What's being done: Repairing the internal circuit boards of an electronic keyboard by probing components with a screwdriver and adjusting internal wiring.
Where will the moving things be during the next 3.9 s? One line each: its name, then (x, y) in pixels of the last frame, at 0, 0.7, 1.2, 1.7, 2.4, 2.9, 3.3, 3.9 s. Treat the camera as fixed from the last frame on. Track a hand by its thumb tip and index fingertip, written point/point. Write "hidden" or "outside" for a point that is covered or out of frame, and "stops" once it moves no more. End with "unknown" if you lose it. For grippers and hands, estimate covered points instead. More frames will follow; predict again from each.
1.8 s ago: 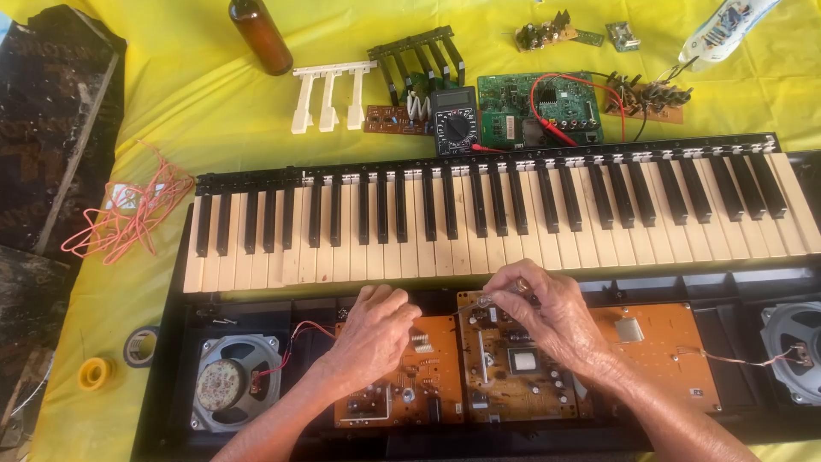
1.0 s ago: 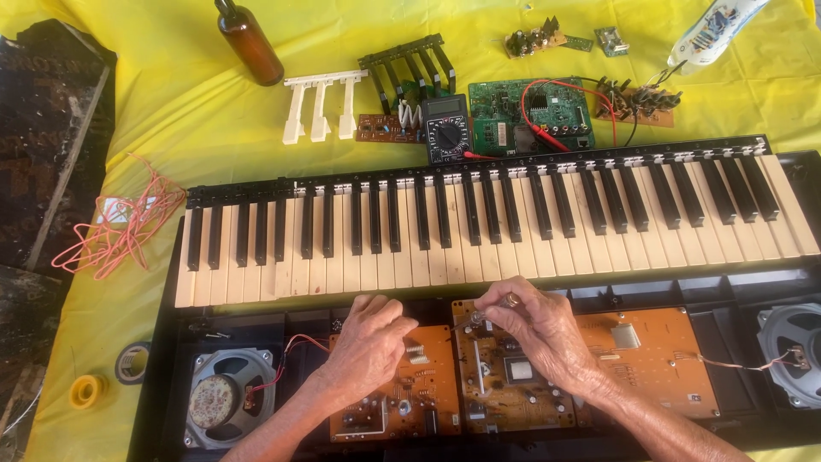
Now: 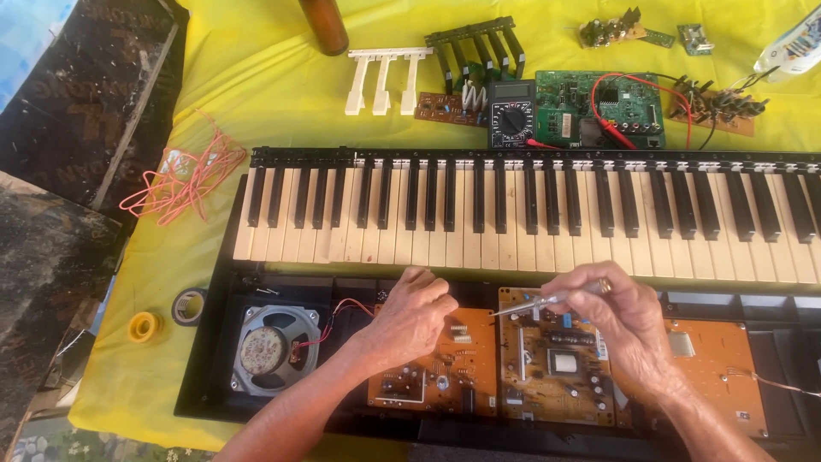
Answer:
clear tester screwdriver with brass cap: (545, 300) (451, 375) (455, 373) (468, 379) (500, 334) (516, 338) (520, 361) (502, 422)
left hand: (440, 315)/(449, 311) (437, 315)/(443, 316) (452, 369)/(447, 323) (449, 326)/(443, 322) (435, 316)/(454, 308) (440, 315)/(447, 313) (427, 403)/(419, 384) (454, 455)/(418, 392)
right hand: (575, 292)/(565, 287) outside/(463, 416) (474, 363)/(455, 368) (480, 376)/(459, 376) (512, 343)/(508, 325) (534, 333)/(529, 317) (540, 352)/(530, 344) (522, 442)/(513, 418)

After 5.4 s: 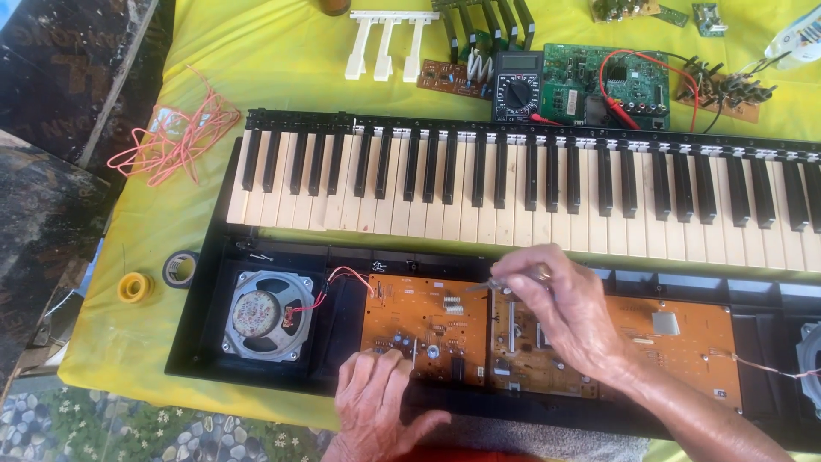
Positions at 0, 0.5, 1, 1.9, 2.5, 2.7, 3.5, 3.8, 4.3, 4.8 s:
clear tester screwdriver with brass cap: (503, 281) (465, 252) (462, 246) (457, 242) (433, 276) (434, 278) (437, 286) (437, 281) (414, 284) (435, 274)
right hand: (515, 276)/(506, 265) (464, 243)/(465, 241) (460, 235)/(463, 233) (458, 222)/(458, 228) (432, 272)/(437, 273) (434, 275)/(437, 275) (435, 282)/(437, 280) (434, 278)/(438, 275) (416, 280)/(418, 283) (427, 277)/(435, 269)

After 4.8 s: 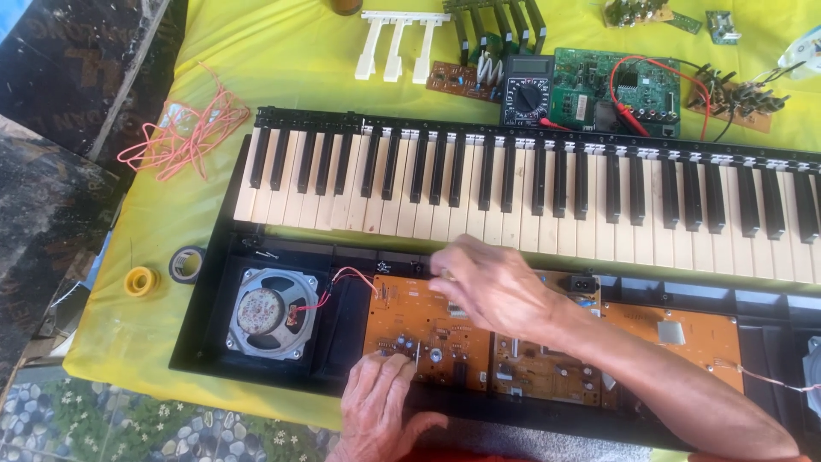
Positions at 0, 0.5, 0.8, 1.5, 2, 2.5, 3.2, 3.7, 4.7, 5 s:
clear tester screwdriver with brass cap: (443, 275) (479, 378) (476, 380) (466, 395) hidden hidden hidden hidden hidden hidden
left hand: (455, 418)/(414, 363) (457, 416)/(416, 358) (455, 420)/(416, 365) (454, 416)/(417, 367) (448, 414)/(414, 367) (450, 417)/(417, 366) (452, 419)/(413, 367) (449, 409)/(408, 342) (427, 410)/(404, 344) (446, 412)/(409, 343)
right hand: (435, 277)/(443, 269) (462, 393)/(465, 381) (458, 396)/(465, 385) (452, 406)/(448, 386) outside/(431, 420) (454, 387)/(478, 399) (481, 386)/(462, 395) (485, 388)/(469, 406) (435, 400)/(426, 422) (444, 371)/(431, 394)

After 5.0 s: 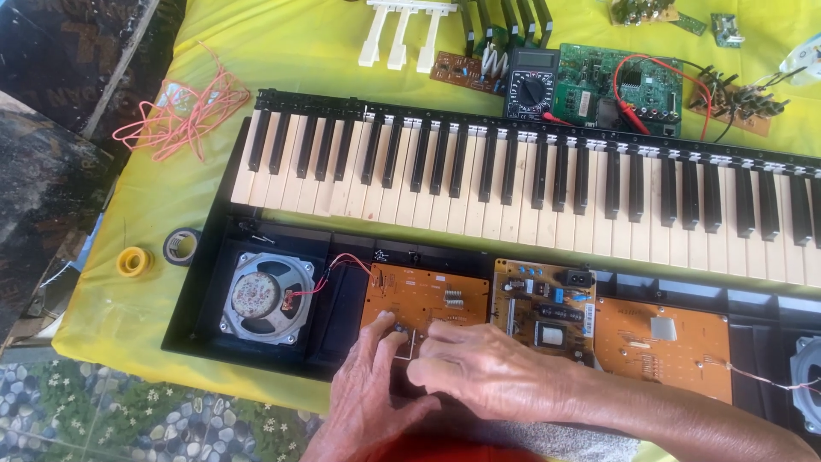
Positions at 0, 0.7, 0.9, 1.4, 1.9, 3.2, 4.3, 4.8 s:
clear tester screwdriver with brass cap: hidden (513, 305) (513, 300) (455, 259) (447, 255) hidden (539, 307) (548, 310)
left hand: (440, 402)/(404, 334) (371, 273)/(378, 266) (392, 268)/(401, 257) (390, 261)/(396, 254) (396, 259)/(401, 252) (436, 297)/(438, 296) (409, 345)/(422, 342) (406, 352)/(411, 349)
right hand: (440, 361)/(427, 383) (528, 319)/(532, 294) (532, 309)/(540, 290) (469, 277)/(463, 257) (457, 265)/(453, 245) (429, 322)/(434, 305) (419, 350)/(412, 337) (426, 355)/(431, 357)

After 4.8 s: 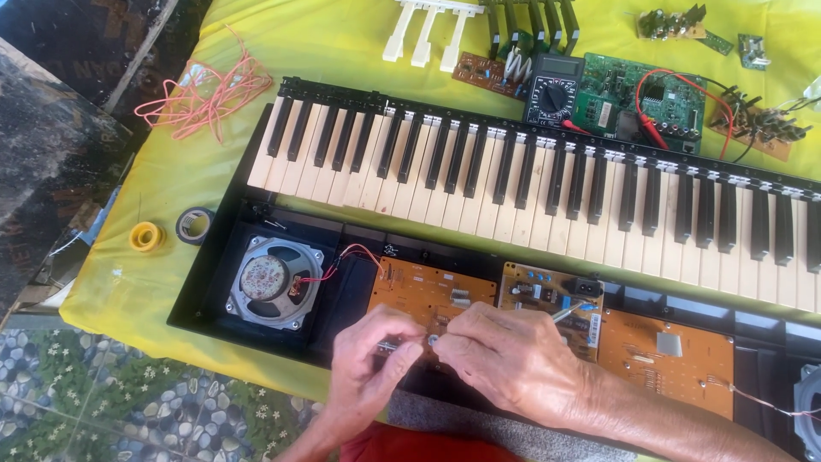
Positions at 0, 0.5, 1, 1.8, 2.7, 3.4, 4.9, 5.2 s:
clear tester screwdriver with brass cap: (564, 312) (509, 299) (500, 296) (498, 295) (492, 291) (492, 294) (484, 291) (480, 294)
left hand: (417, 342)/(421, 340) (397, 348)/(399, 343) (399, 351)/(401, 346) stops
right hand: (438, 346)/(443, 348) (430, 348)/(430, 349) (418, 349)/(438, 352) (424, 347)/(434, 351) (419, 353)/(442, 352) (425, 348)/(433, 349) (417, 349)/(437, 350) (413, 356)/(436, 357)

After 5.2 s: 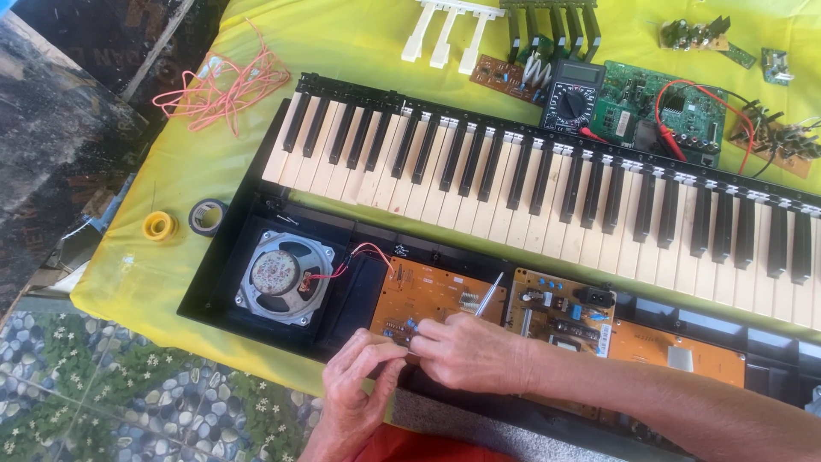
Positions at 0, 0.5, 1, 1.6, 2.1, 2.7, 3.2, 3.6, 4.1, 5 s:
clear tester screwdriver with brass cap: (488, 298) (494, 293) (492, 299) (490, 295) (513, 302) (459, 353) (449, 349) (441, 344) hidden hidden
left hand: (404, 354)/(405, 352) (403, 353)/(403, 349) (406, 350)/(407, 348) (405, 354)/(407, 350) (409, 353)/(409, 339) (464, 374)/(440, 355) (456, 363)/(435, 352) (446, 354)/(442, 339) (428, 348)/(430, 359) (431, 347)/(440, 366)
right hand: (418, 357)/(441, 359) (425, 352)/(444, 350) (419, 355)/(443, 357) (425, 353)/(443, 351) (479, 345)/(459, 358) (434, 380)/(443, 356) (426, 374)/(438, 353) (427, 362)/(428, 347) (413, 344)/(414, 347) (401, 349)/(404, 347)

